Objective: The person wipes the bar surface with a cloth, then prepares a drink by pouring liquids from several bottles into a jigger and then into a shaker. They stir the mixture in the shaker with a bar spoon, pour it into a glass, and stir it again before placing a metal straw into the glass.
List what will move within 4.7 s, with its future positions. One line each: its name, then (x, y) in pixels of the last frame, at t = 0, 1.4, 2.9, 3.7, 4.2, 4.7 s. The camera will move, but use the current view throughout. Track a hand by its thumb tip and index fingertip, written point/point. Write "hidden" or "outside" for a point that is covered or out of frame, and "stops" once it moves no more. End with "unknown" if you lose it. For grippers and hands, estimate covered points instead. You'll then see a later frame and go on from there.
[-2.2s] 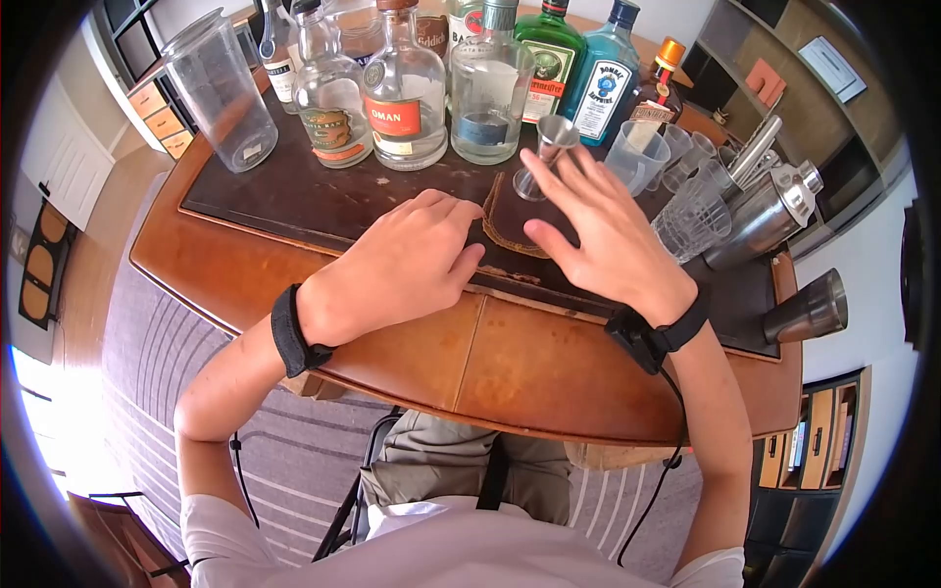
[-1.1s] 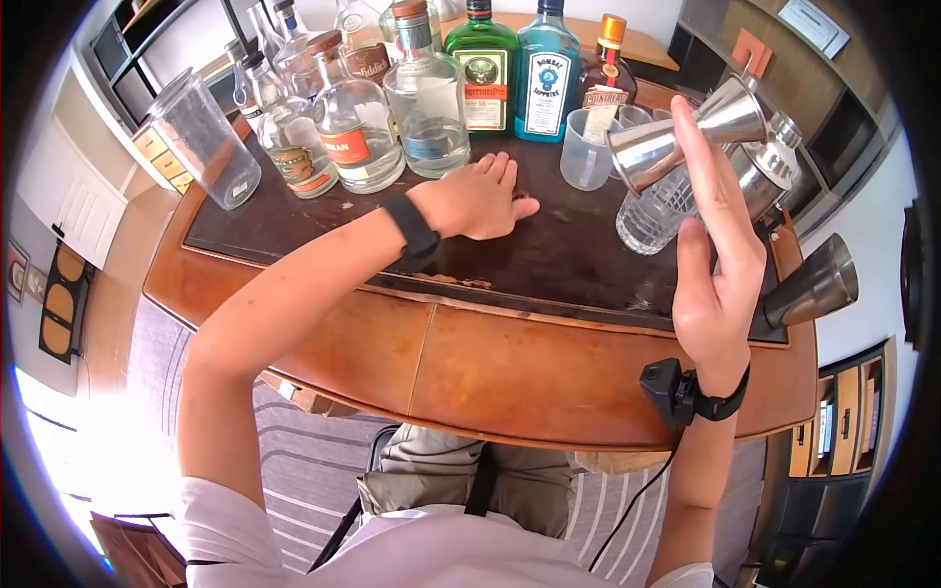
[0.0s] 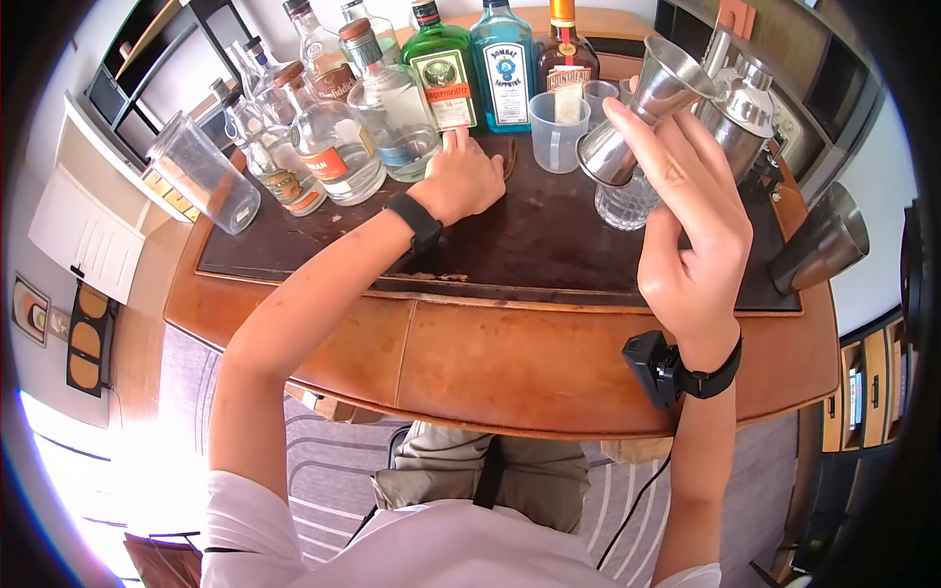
steel double jigger: (638, 115) (654, 113) (680, 107) (745, 107) (801, 117) (795, 118)
folded dark brown cloth: (488, 157) (506, 154) (551, 231) (550, 238) (663, 283) (682, 268)
left hand: (497, 159)/(465, 149) (502, 178)/(494, 168) (556, 264)/(571, 217) (569, 272)/(564, 216) (666, 333)/(689, 273) (661, 198)/(675, 158)
right hand: (683, 205)/(619, 109) (686, 197)/(634, 106) (706, 199)/(664, 100) (756, 197)/(736, 92) (809, 194)/(802, 98) (805, 199)/(797, 108)

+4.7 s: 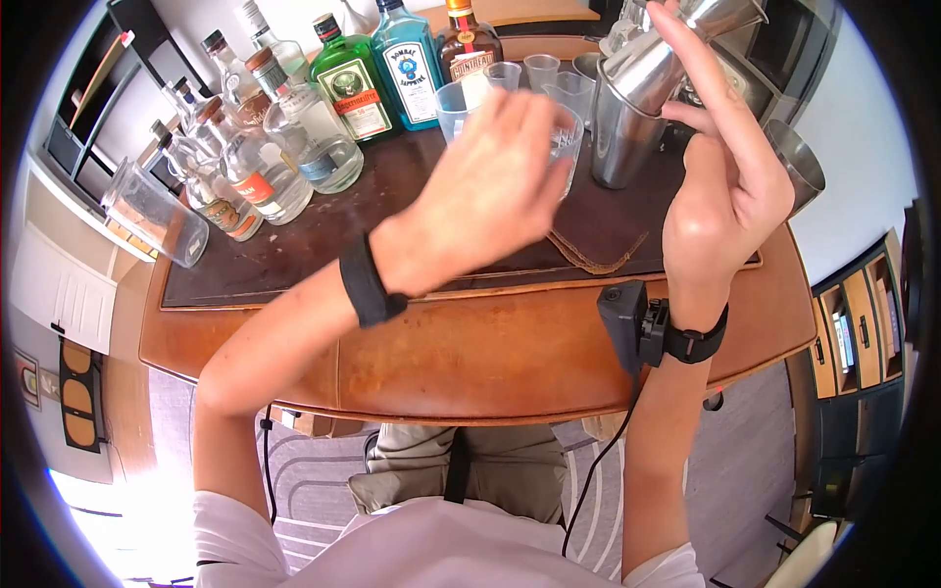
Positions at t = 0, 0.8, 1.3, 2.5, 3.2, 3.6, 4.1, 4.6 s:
steel double jigger: (679, 41) (607, 195) (567, 194) (500, 143) (493, 146) (543, 185) (461, 156) (479, 134)
folded dark brown cloth: (600, 235) (600, 235) (548, 227) (492, 177) (486, 180) (518, 220) (454, 190) (467, 170)
cut-pattern glass tumbler: (553, 151) (512, 107) (399, 138) (366, 180) (350, 185) (342, 191) (327, 189) (318, 200)
left hand: (557, 164)/(564, 121) (539, 125)/(477, 9) (422, 150)/(354, 41) (386, 195)/(326, 101) (370, 200)/(309, 105) (364, 205)/(304, 113) (345, 206)/(280, 114) (334, 218)/(272, 128)
right hand: (715, 131)/(675, 27) (623, 257)/(597, 183) (553, 280)/(553, 190) (489, 217)/(496, 154) (484, 222)/(490, 160) (531, 271)/(531, 192) (452, 237)/(454, 172) (460, 206)/(474, 147)

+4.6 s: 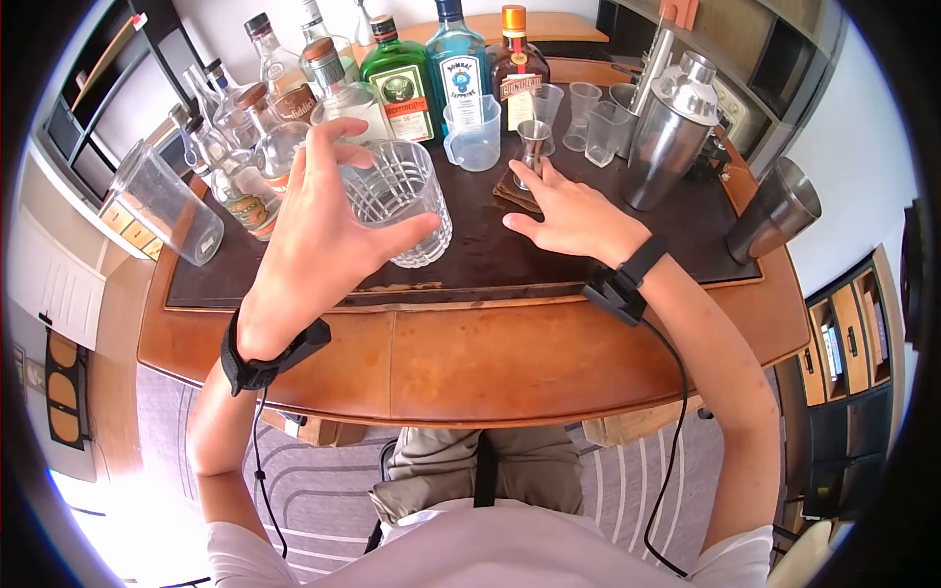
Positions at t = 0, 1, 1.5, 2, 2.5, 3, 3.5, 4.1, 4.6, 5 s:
steel double jigger: (531, 153) (608, 211) (634, 227) (614, 199) (699, 249) (692, 246) (640, 208) (612, 199) (625, 218) (651, 237)
folded dark brown cloth: (526, 187) (600, 238) (627, 257) (617, 235) (648, 240) (648, 240) (648, 240) (614, 233) (616, 244) (642, 259)
cut-pattern glass tumbler: (400, 203) (481, 169) (560, 160) (568, 143) (628, 200) (604, 144) (553, 145) (555, 152) (570, 155) (568, 156)
left hand: (415, 222)/(355, 121) (506, 183)/(448, 94) (590, 164)/(536, 88) (596, 153)/(540, 74) (649, 224)/(616, 129) (630, 153)/(563, 56) (580, 146)/(513, 70) (581, 155)/(525, 84) (596, 162)/(540, 96) (503, 125)/(453, 76)
right hand: (512, 219)/(522, 164) (588, 289)/(596, 223) (610, 305)/(619, 235) (597, 269)/(601, 203) (675, 323)/(687, 243) (669, 318)/(682, 244) (623, 275)/(627, 211) (596, 269)/(602, 204) (602, 296)/(611, 225) (626, 314)/(638, 241)

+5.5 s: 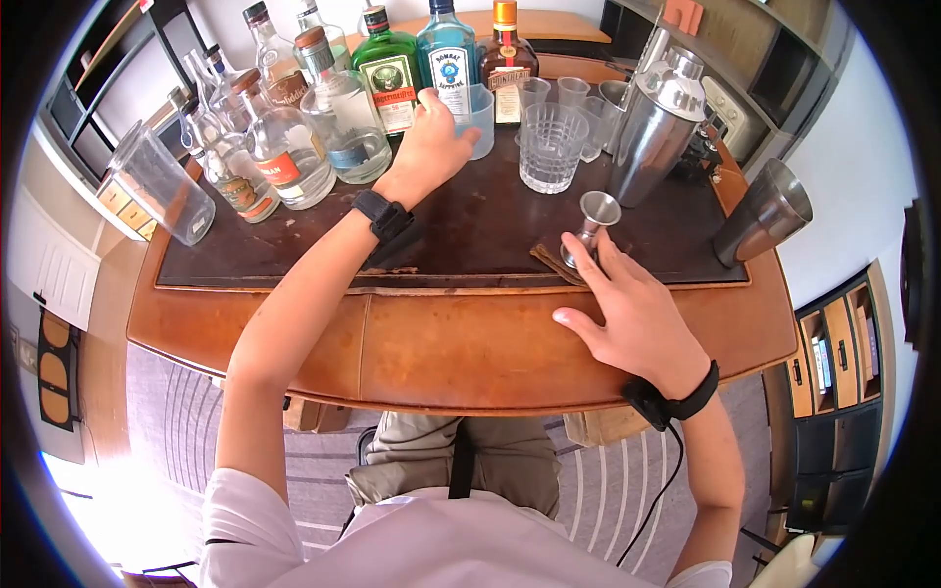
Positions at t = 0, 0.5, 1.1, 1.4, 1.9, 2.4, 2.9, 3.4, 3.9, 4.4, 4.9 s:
steel double jigger: (588, 229) (505, 236) (695, 286) (719, 304) (723, 314) stops
folded dark brown cloth: (570, 256) (499, 262) (606, 269) (675, 255) (642, 268) (699, 240) (686, 237) (694, 275) (686, 276) (688, 279) (698, 278)
left hand: (476, 130)/(431, 96) (466, 279)/(485, 236) (592, 324)/(590, 259) (677, 291)/(672, 244) (594, 288)/(589, 262) (677, 250)/(695, 232) (692, 268)/(691, 232) (691, 283)/(685, 251) (676, 268)/(669, 254) (678, 280)/(670, 261) (674, 287)/(667, 266)
right hand: (565, 315)/(574, 236) (495, 327)/(495, 248) (650, 343)/(686, 279) (674, 352)/(710, 299) (687, 357)/(715, 310) stops

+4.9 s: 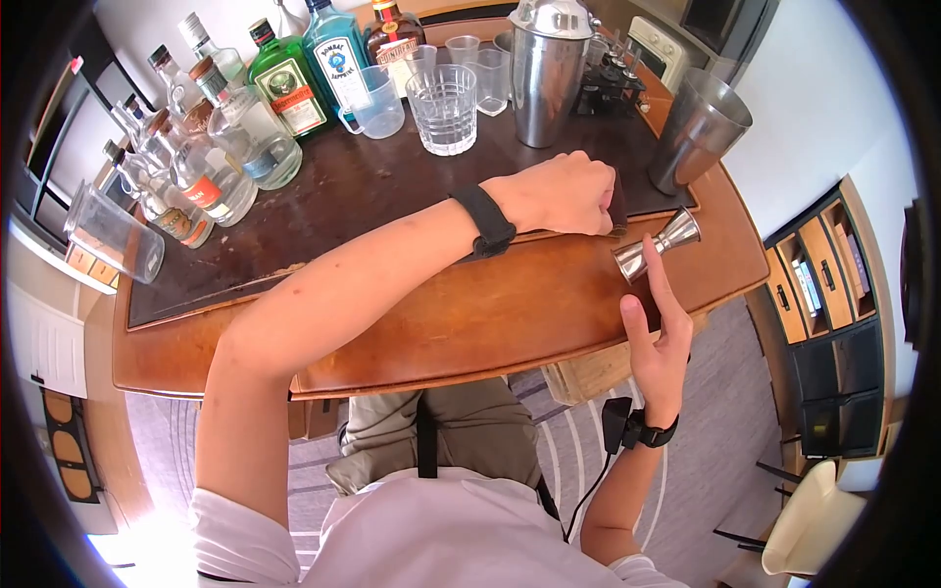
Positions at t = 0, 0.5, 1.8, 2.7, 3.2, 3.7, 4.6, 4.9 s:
folded dark brown cloth: (606, 204) (606, 204) (580, 181) (523, 181) (525, 170) (498, 301) (250, 333) (304, 325)
left hand: (600, 224)/(591, 203) (609, 213)/(601, 198) (603, 202)/(580, 160) (552, 212)/(511, 159) (557, 192)/(512, 148) (526, 393)/(511, 292) (289, 347)/(252, 295) (341, 360)/(305, 298)

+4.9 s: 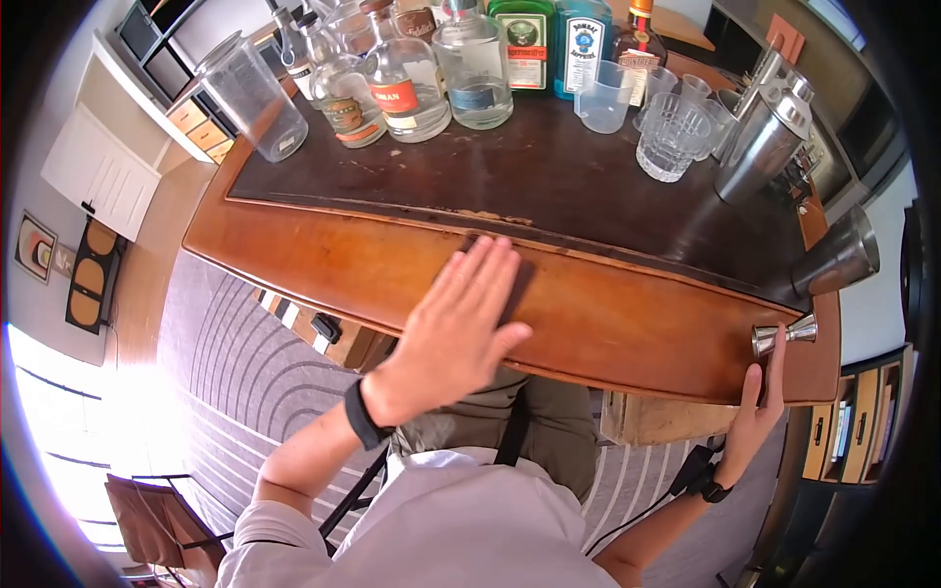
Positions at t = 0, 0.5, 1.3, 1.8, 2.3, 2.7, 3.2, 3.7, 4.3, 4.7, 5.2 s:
folded dark brown cloth: (497, 279) (244, 226) (379, 235) (305, 215) (290, 185) (304, 182) (454, 212) (603, 250) (483, 231) (694, 266) (662, 263)
left hand: (522, 329)/(510, 254) (250, 220)/(244, 202) (390, 241)/(390, 203) (327, 234)/(314, 203) (302, 192)/(301, 172) (309, 195)/(306, 172) (488, 265)/(460, 196) (624, 322)/(614, 244) (506, 295)/(496, 218) (702, 347)/(711, 266) (654, 327)/(670, 256)

